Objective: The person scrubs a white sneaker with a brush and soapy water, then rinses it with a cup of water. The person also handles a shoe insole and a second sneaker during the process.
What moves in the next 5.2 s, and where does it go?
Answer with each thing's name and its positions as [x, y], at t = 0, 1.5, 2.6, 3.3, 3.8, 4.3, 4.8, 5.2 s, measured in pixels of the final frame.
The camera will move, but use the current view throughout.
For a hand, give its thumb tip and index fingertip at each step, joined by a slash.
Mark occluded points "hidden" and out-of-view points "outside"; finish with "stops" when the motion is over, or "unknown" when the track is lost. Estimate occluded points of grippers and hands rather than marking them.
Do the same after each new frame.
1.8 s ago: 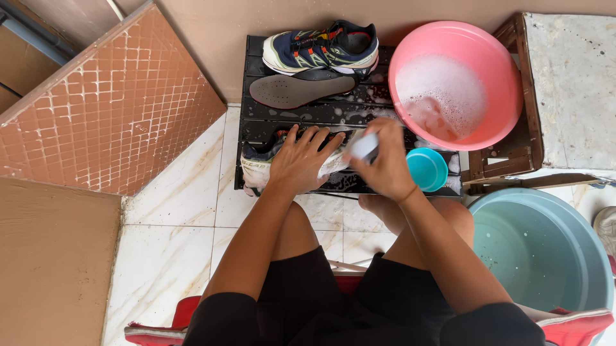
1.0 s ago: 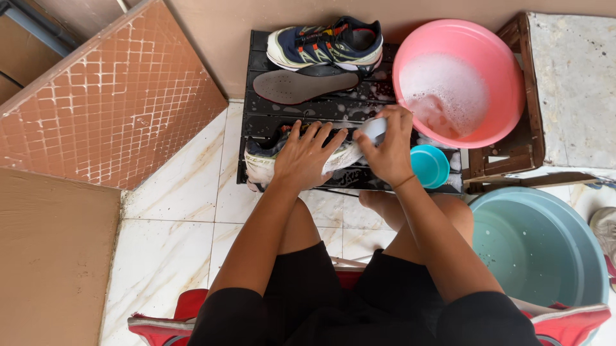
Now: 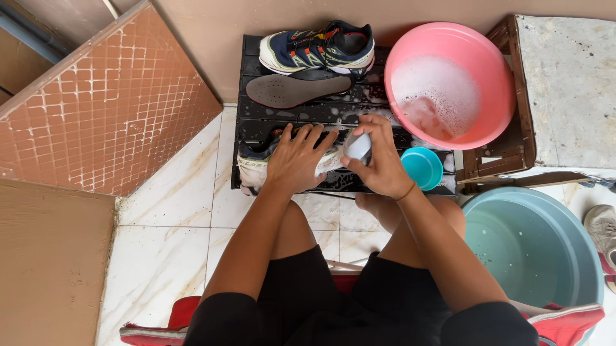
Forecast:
pale blue-grey scrub brush: [358, 146] [355, 153] [365, 136] [353, 143] [357, 141] [363, 138] [349, 157] [363, 144]
left hand: [323, 172]/[334, 134] [322, 174]/[336, 137] [318, 176]/[333, 139] [321, 176]/[334, 139] [334, 179]/[332, 136] [333, 179]/[330, 134] [328, 171]/[330, 133] [335, 174]/[334, 136]
right hand: [340, 159]/[355, 133] [338, 167]/[348, 142] [350, 149]/[368, 121] [339, 153]/[353, 131] [341, 149]/[363, 126] [344, 147]/[366, 126] [330, 167]/[348, 143] [345, 154]/[363, 132]

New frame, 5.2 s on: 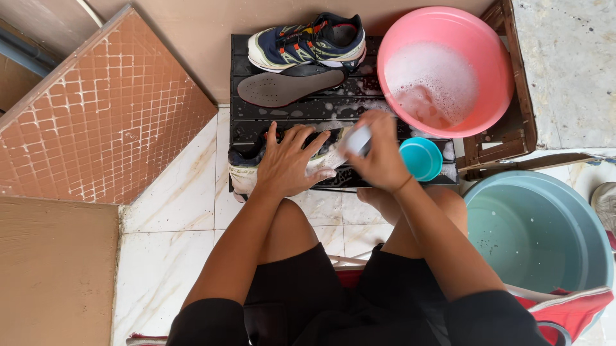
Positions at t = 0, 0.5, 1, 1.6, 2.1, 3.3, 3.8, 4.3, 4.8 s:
pale blue-grey scrub brush: [358, 139] [347, 157] [365, 134] [357, 131] [355, 135] [363, 129] [343, 155] [380, 122] [352, 140]
right hand: [341, 151]/[358, 128] [331, 172]/[345, 145] [349, 144]/[370, 124] [340, 143]/[356, 121] [341, 145]/[352, 123] [345, 139]/[363, 114] [333, 170]/[337, 144] [363, 129]/[388, 103] [338, 148]/[352, 124]

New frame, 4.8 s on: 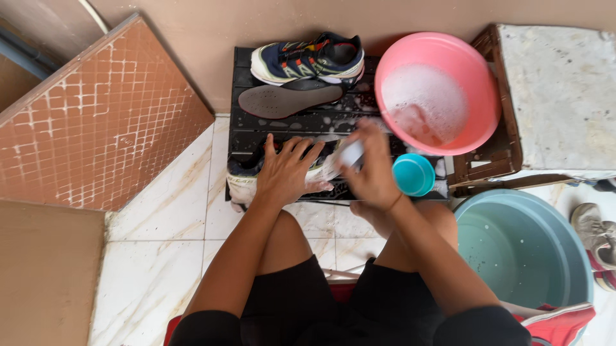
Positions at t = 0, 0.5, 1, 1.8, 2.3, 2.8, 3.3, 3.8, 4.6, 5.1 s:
pale blue-grey scrub brush: [350, 154] [360, 133] [365, 133] [361, 138] [346, 158] [362, 145] [361, 147] [336, 168] [358, 145] [333, 167]
left hand: [327, 183]/[323, 144] [329, 184]/[325, 144] [329, 183]/[325, 143] [330, 181]/[324, 143] [326, 182]/[325, 144] [327, 185]/[326, 146] [314, 187]/[319, 152] [315, 183]/[317, 151] stops
right hand: [337, 161]/[351, 138] [348, 139]/[358, 117] [356, 140]/[363, 122] [346, 143]/[360, 127] [331, 168]/[336, 147] [348, 148]/[361, 131] [344, 156]/[354, 140] [317, 184]/[322, 168] [341, 153]/[352, 138] [316, 182]/[322, 164]

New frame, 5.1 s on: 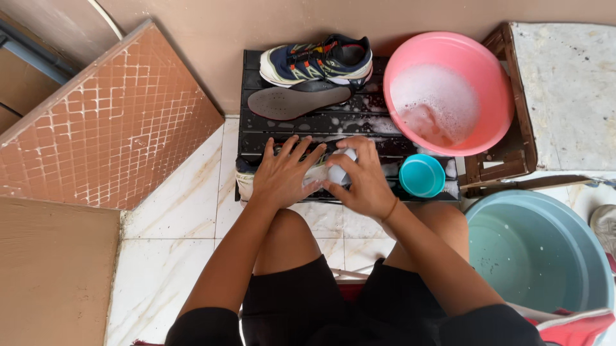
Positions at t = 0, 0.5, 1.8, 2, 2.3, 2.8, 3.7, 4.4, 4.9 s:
pale blue-grey scrub brush: [340, 168] [365, 142] [341, 160] [363, 140] [364, 139] [331, 173] [336, 170] [366, 143] [419, 108]
right hand: [323, 182]/[329, 164] [346, 150]/[359, 133] [328, 171]/[330, 151] [350, 147]/[360, 129] [351, 146]/[360, 129] [319, 188]/[318, 171] [320, 185]/[323, 169] [351, 150]/[364, 133] [402, 112]/[422, 98]

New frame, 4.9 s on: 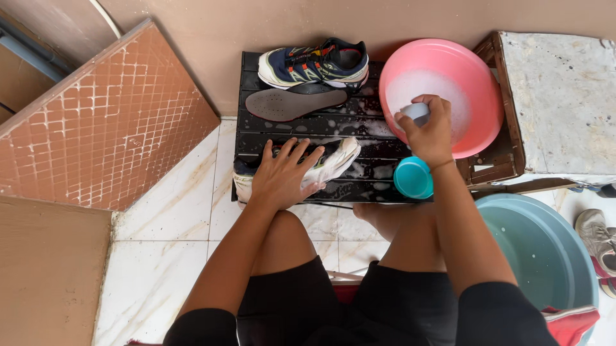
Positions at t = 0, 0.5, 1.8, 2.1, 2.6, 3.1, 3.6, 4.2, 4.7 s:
pale blue-grey scrub brush: [414, 113] [412, 107] [339, 164] [370, 135] [351, 126] [358, 129] [360, 121] [359, 125] [325, 158]
soapy sneaker with white sole: [295, 172] [295, 170] [290, 172] [294, 169] [293, 168] [294, 170] [300, 165] [300, 164] [303, 160]
left hand: [318, 183]/[322, 150] [317, 182]/[321, 147] [316, 179]/[320, 146] [316, 179]/[319, 144] [301, 189]/[308, 149] [305, 187]/[311, 154] [313, 181]/[317, 148] [305, 181]/[307, 143] [308, 178]/[306, 141]
right hand: [398, 117]/[416, 104] [392, 110]/[410, 100] [327, 173]/[330, 156] [355, 139]/[368, 120] [337, 134]/[344, 117] [344, 137]/[351, 122] [351, 131]/[354, 118] [343, 132]/[353, 116] [315, 168]/[311, 152]

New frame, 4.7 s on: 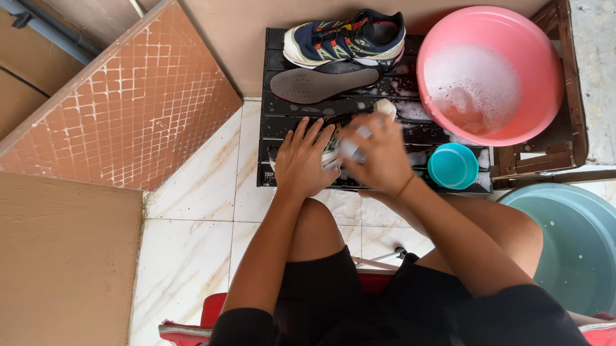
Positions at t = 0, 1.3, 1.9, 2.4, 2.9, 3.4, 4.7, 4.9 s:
pale blue-grey scrub brush: [353, 144] [370, 132] [371, 130] [355, 146] [379, 117] [372, 121] [361, 130] [375, 115]
left hand: [334, 165]/[333, 126] [346, 164]/[332, 113] stops
right hand: [342, 155]/[338, 138] [356, 142]/[358, 134] [361, 138]/[358, 128] [354, 161]/[347, 139] [372, 123]/[374, 107] [366, 130]/[366, 110] [356, 137]/[356, 123] [371, 127]/[372, 109]

